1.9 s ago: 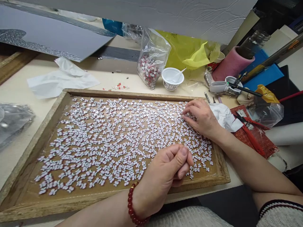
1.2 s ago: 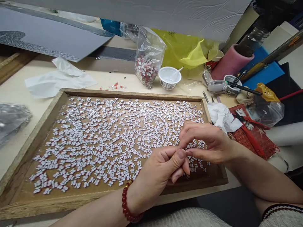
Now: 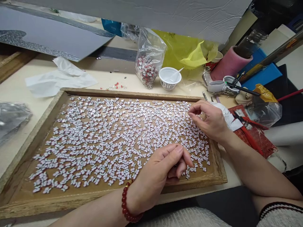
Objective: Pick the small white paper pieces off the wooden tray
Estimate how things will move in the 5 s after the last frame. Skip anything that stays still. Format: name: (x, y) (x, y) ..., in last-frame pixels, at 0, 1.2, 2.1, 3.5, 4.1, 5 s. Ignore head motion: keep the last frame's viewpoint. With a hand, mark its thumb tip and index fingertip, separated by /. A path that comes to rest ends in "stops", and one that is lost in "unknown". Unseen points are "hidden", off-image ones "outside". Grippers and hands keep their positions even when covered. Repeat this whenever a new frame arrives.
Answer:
small white paper piece: hidden hidden (186, 151) (180, 143) stops
left hand: (185, 146)/(191, 166) (179, 145)/(188, 165) (188, 150)/(195, 177) (181, 143)/(180, 173) (180, 142)/(179, 174) (182, 142)/(177, 153)
right hand: (190, 115)/(190, 115) (185, 112)/(185, 113) (186, 155)/(184, 155) (180, 155)/(182, 153) (182, 149)/(180, 152) (183, 146)/(183, 151)

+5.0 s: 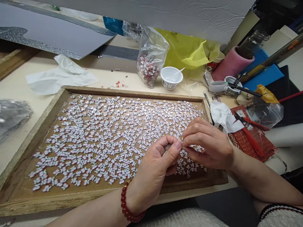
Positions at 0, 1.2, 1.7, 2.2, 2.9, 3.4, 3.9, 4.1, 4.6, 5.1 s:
small white paper piece: (182, 143) (184, 139) (190, 121) (190, 121) (190, 119) (188, 120) (188, 121) (187, 121) (184, 123) (183, 125)
left hand: (183, 141)/(179, 152) (180, 141)/(187, 153) (182, 142)/(185, 150) (184, 144)/(190, 162) (185, 144)/(189, 165) (183, 143)/(188, 166) (183, 146)/(189, 167) (186, 148)/(190, 171) (188, 151)/(194, 175) (185, 147)/(189, 169)
right hand: (185, 146)/(184, 150) (184, 140)/(187, 142) (190, 123)/(192, 125) (190, 122)/(192, 123) (191, 120)/(192, 122) (191, 121)/(190, 123) (190, 122)/(190, 124) (190, 122)/(189, 124) (186, 125)/(186, 126) (185, 125)/(186, 127)

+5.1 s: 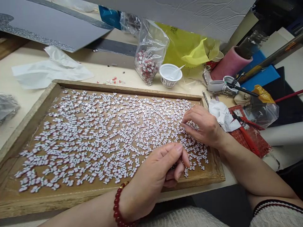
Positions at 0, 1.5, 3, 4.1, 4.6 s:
left hand: (184, 145)/(188, 167) (183, 145)/(185, 172) (186, 145)/(184, 167) stops

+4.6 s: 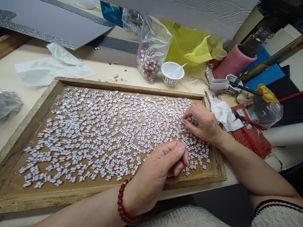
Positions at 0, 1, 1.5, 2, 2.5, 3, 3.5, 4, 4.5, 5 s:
left hand: (187, 143)/(186, 165) (184, 143)/(181, 164) (181, 138)/(181, 169) (187, 143)/(183, 165) (187, 143)/(184, 164) (187, 143)/(185, 165) (188, 144)/(184, 166) stops

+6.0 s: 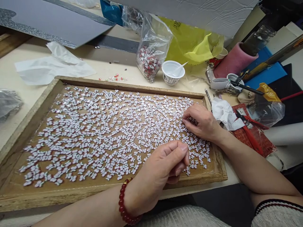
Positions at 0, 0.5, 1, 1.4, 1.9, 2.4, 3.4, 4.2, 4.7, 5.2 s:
small white paper piece: (182, 119) (182, 119) (182, 120) (182, 120) (182, 120) (182, 119) (187, 114) (200, 105) (192, 107) (187, 110)
left hand: (189, 143)/(185, 166) (189, 143)/(186, 167) (189, 144)/(185, 167) (190, 144)/(185, 166) (189, 143)/(185, 166) (190, 144)/(186, 165) (189, 144)/(186, 165) (185, 139)/(184, 163) (176, 135)/(177, 168) (184, 141)/(178, 159)
right hand: (186, 119)/(185, 122) (186, 119)/(186, 122) (185, 120)/(186, 123) (185, 120)/(186, 123) (185, 119)/(185, 122) (185, 119)/(185, 122) (189, 114)/(189, 116) (210, 97)/(210, 100) (194, 107)/(194, 110) (190, 109)/(190, 111)

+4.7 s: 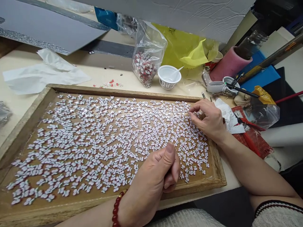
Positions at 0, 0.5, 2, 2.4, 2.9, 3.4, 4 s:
left hand: (173, 144)/(175, 180) (181, 149)/(176, 169) (179, 145)/(181, 163) (183, 148)/(187, 152) (190, 152)/(184, 170) (185, 148)/(185, 170) (179, 144)/(185, 160)
right hand: (191, 112)/(191, 115) (187, 114)/(187, 115) (188, 141)/(190, 143) (191, 113)/(191, 116) (190, 114)/(190, 117) (187, 128)/(187, 130) (189, 142)/(192, 144)

